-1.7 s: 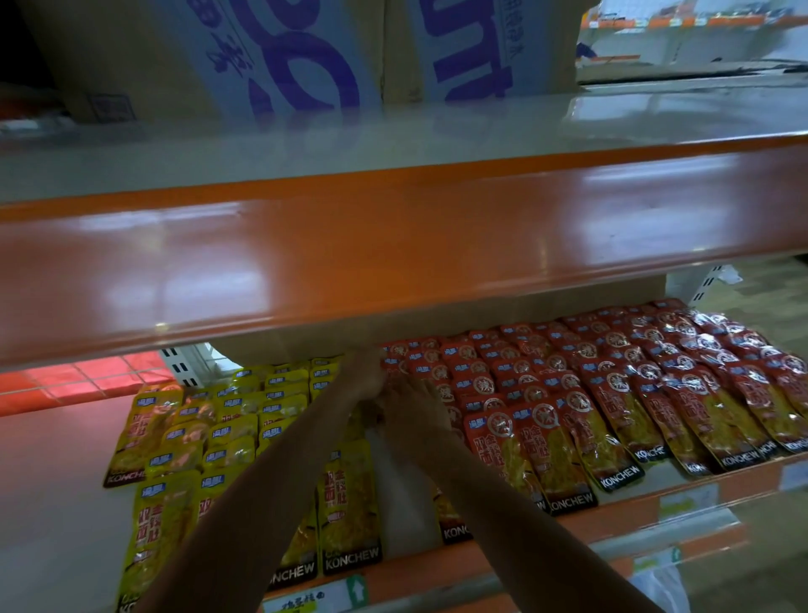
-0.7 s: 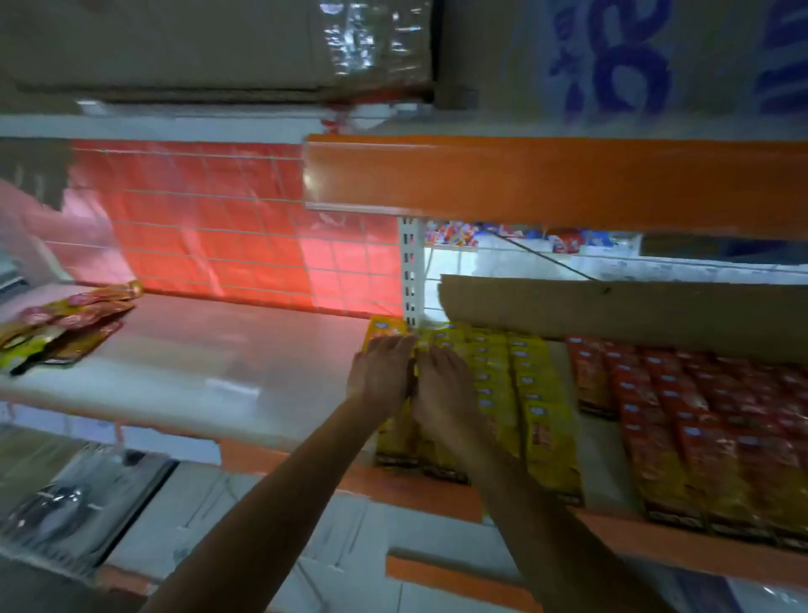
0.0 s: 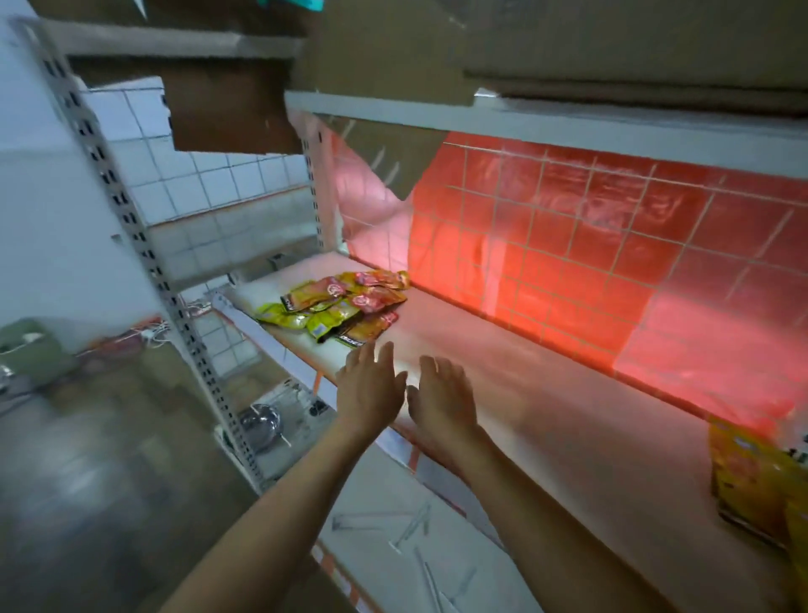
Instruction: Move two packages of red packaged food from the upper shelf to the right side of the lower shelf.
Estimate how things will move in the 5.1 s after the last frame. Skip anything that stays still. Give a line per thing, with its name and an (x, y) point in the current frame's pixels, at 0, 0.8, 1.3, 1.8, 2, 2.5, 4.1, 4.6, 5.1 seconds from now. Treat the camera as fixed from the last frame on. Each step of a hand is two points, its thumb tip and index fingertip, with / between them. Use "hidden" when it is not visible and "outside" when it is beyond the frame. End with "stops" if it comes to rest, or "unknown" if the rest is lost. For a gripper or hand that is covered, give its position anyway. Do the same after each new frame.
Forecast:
red snack packet: (374, 301) (360, 306) (406, 295) (499, 398) (574, 456) outside hidden outside outside
red snack packet: (316, 293) (327, 291) (362, 285) (436, 382) (496, 433) outside hidden hidden hidden
left hand: (403, 370)/(387, 339) (326, 302)/(315, 286) (362, 286)/(360, 286) (434, 381)/(439, 371) (520, 410)/(505, 418) outside unknown
right hand: (413, 383)/(423, 358) (372, 319)/(368, 289) (409, 293)/(404, 296) (508, 387)/(501, 381) (583, 445)/(570, 423) outside unknown

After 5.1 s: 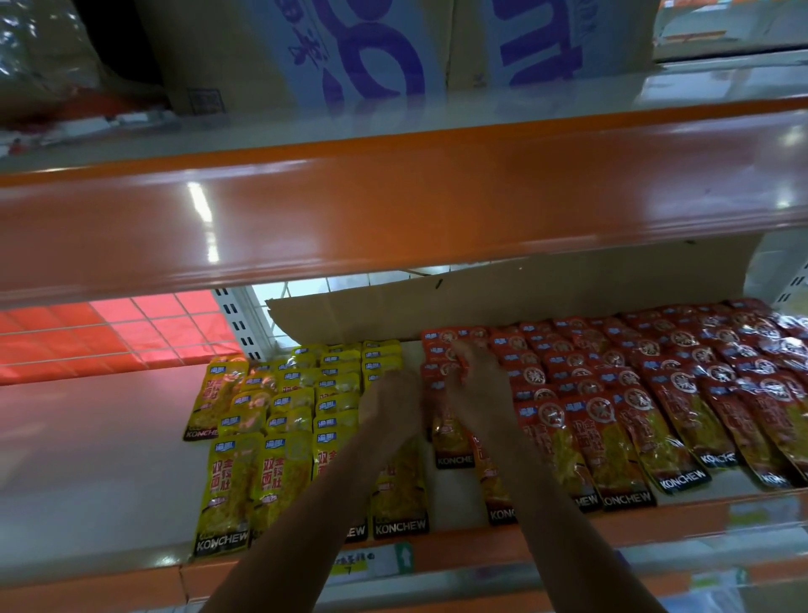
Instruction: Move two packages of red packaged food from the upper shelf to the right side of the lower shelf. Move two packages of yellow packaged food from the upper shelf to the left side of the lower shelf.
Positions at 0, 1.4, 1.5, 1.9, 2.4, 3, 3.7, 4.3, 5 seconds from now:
red snack packet: (451, 425) hidden hidden hidden hidden hidden (447, 408) stops
yellow snack packet: hidden outside outside outside outside outside (185, 416) (211, 423) (201, 421)
red snack packet: hidden outside outside outside outside outside (203, 403) (259, 439) (336, 438)
left hand: (416, 392)/(411, 381) outside outside outside outside outside (173, 414)/(169, 403) (193, 413)/(186, 414) (328, 422)/(339, 392)
right hand: (451, 368)/(452, 338) outside outside outside outside outside (223, 408)/(254, 383) (281, 438)/(301, 421) (376, 415)/(378, 412)

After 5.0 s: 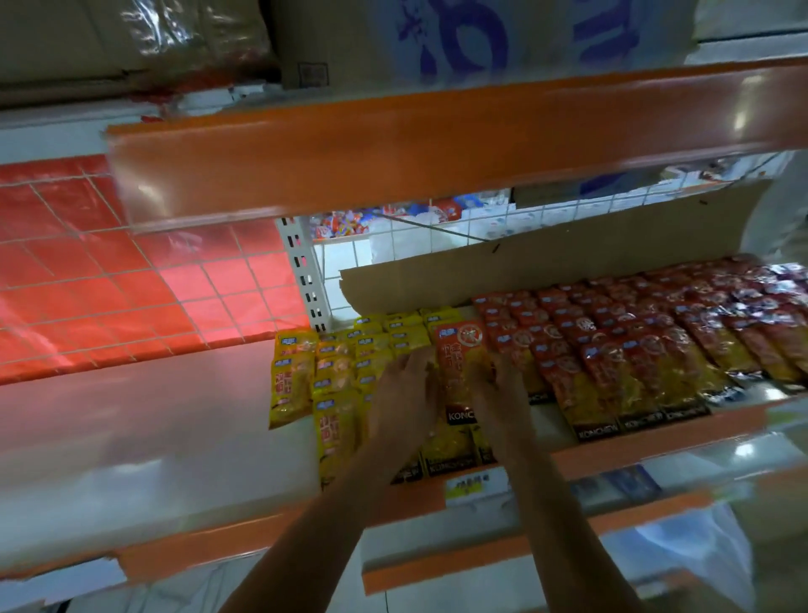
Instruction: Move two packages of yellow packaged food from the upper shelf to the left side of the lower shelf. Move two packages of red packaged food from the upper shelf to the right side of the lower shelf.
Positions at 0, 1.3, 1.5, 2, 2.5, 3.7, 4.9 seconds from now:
red snack packet: (462, 372) (582, 389) (573, 376) (573, 376) hidden hidden hidden
left hand: (431, 369)/(433, 343) (544, 390)/(527, 373) (533, 391)/(521, 376) (487, 385)/(480, 363) (197, 433)/(180, 398) outside outside
right hand: (474, 359)/(475, 357) (572, 383)/(558, 365) (569, 379)/(555, 362) (499, 379)/(485, 366) (215, 436)/(210, 409) outside outside

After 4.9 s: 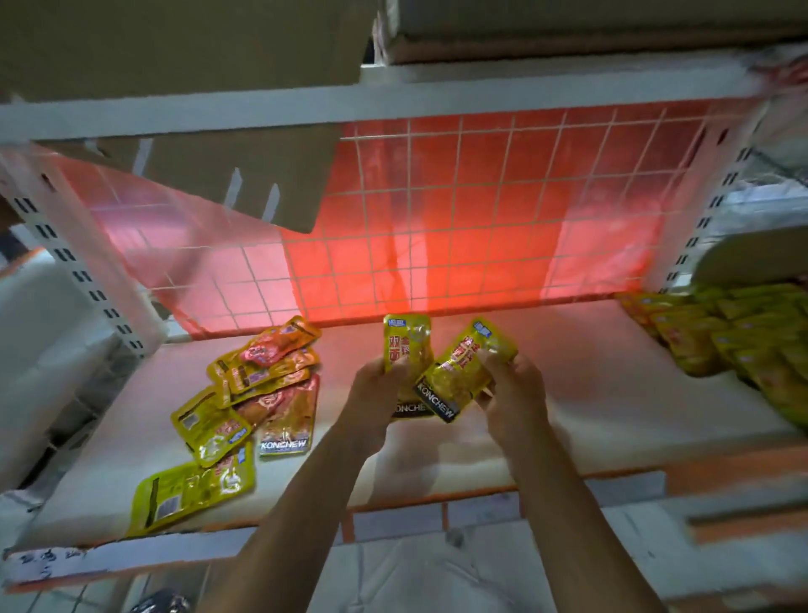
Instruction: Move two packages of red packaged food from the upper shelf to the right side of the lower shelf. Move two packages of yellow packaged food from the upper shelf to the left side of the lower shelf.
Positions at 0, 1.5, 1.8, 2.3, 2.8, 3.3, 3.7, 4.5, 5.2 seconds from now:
yellow snack packet: (407, 363) (689, 362) (695, 353) (696, 366) hidden hidden hidden hidden hidden
yellow snack packet: (465, 369) (757, 363) (740, 361) (752, 385) (743, 382) hidden hidden hidden hidden
yellow snack packet: (268, 372) (268, 372) (268, 372) (268, 372) (268, 372) (268, 372) (282, 370) (311, 367) (428, 317)
yellow snack packet: (268, 386) (268, 386) (268, 386) (268, 386) (268, 386) (268, 386) (283, 383) (316, 377) (451, 340)
left hand: (411, 365)/(426, 365) (699, 349)/(664, 338) (720, 355)/(686, 320) (729, 372)/(682, 345) (615, 341)/(592, 322) (406, 352)/(383, 330) (291, 355)/(271, 325) (314, 383)/(306, 351) (449, 325)/(444, 322)
right hand: (477, 355)/(481, 349) (756, 346)/(749, 312) (735, 339)/(727, 311) (748, 336)/(733, 315) (628, 342)/(615, 320) (432, 348)/(416, 325) (304, 361)/(298, 355) (336, 358)/(322, 355) (458, 355)/(454, 331)

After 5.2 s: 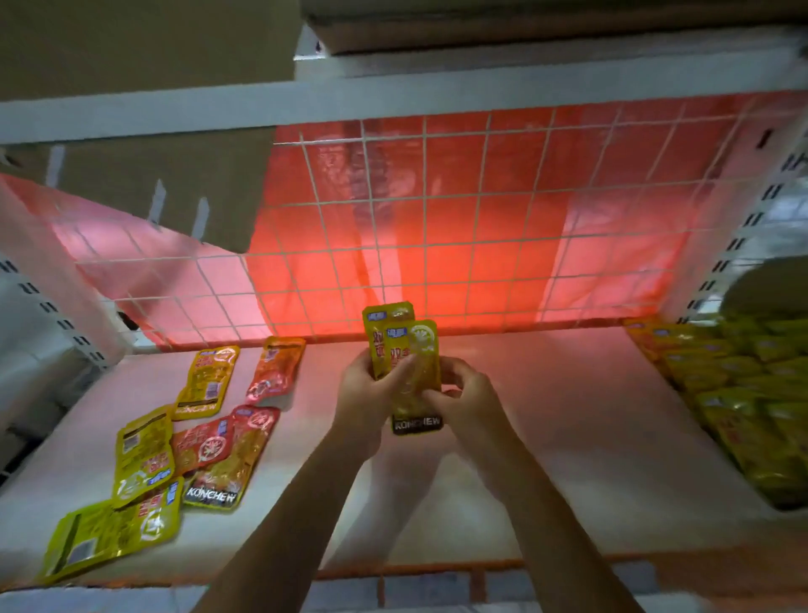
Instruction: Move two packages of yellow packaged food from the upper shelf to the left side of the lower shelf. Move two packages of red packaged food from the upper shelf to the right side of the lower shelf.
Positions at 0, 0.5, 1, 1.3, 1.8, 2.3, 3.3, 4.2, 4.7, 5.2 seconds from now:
yellow snack packet: (388, 348) (593, 376) (735, 430) (772, 456) (788, 477) (786, 466) stops
yellow snack packet: (413, 377) (642, 382) outside outside outside (683, 368) (626, 353) stops
red snack packet: (199, 446) (199, 446) (199, 446) (199, 446) (199, 446) (199, 446) (199, 446) (199, 446) (284, 379) (473, 379)
red snack packet: (275, 369) (275, 369) (275, 369) (275, 369) (275, 369) (275, 369) (275, 369) (275, 369) (333, 356) (525, 373)
left hand: (412, 358)/(408, 353) (600, 379)/(604, 379) (715, 423)/(719, 433) (751, 453)/(734, 442) (762, 451)/(726, 442) (685, 395)/(656, 343) (549, 349)/(536, 330) (222, 478)/(207, 451) (289, 401)/(273, 360) (475, 370)/(483, 356)
right hand: (420, 394)/(420, 364) (650, 403)/(640, 373) outside outside outside (748, 390)/(737, 358) (574, 357)/(567, 328) (247, 397)/(247, 371) (339, 371)/(342, 362) (524, 398)/(536, 355)

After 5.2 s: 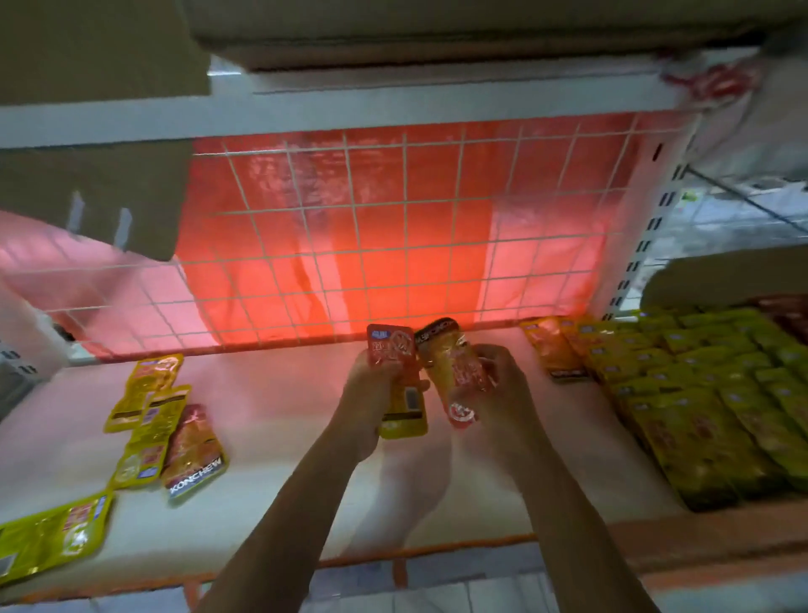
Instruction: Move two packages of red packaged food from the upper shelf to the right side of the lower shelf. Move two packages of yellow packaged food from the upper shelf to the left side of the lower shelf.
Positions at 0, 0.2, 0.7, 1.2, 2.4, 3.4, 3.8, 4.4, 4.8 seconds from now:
red snack packet: (396, 377) (524, 393) outside outside outside hidden hidden hidden hidden
red snack packet: (452, 370) (597, 379) outside outside outside outside hidden hidden hidden
left hand: (404, 369)/(411, 355) (523, 391)/(525, 365) outside outside outside outside outside (592, 557)/(533, 517) (322, 496)/(265, 470)
right hand: (448, 393)/(460, 352) (591, 395)/(617, 367) outside outside outside outside outside (598, 544)/(566, 485) (358, 483)/(339, 442)

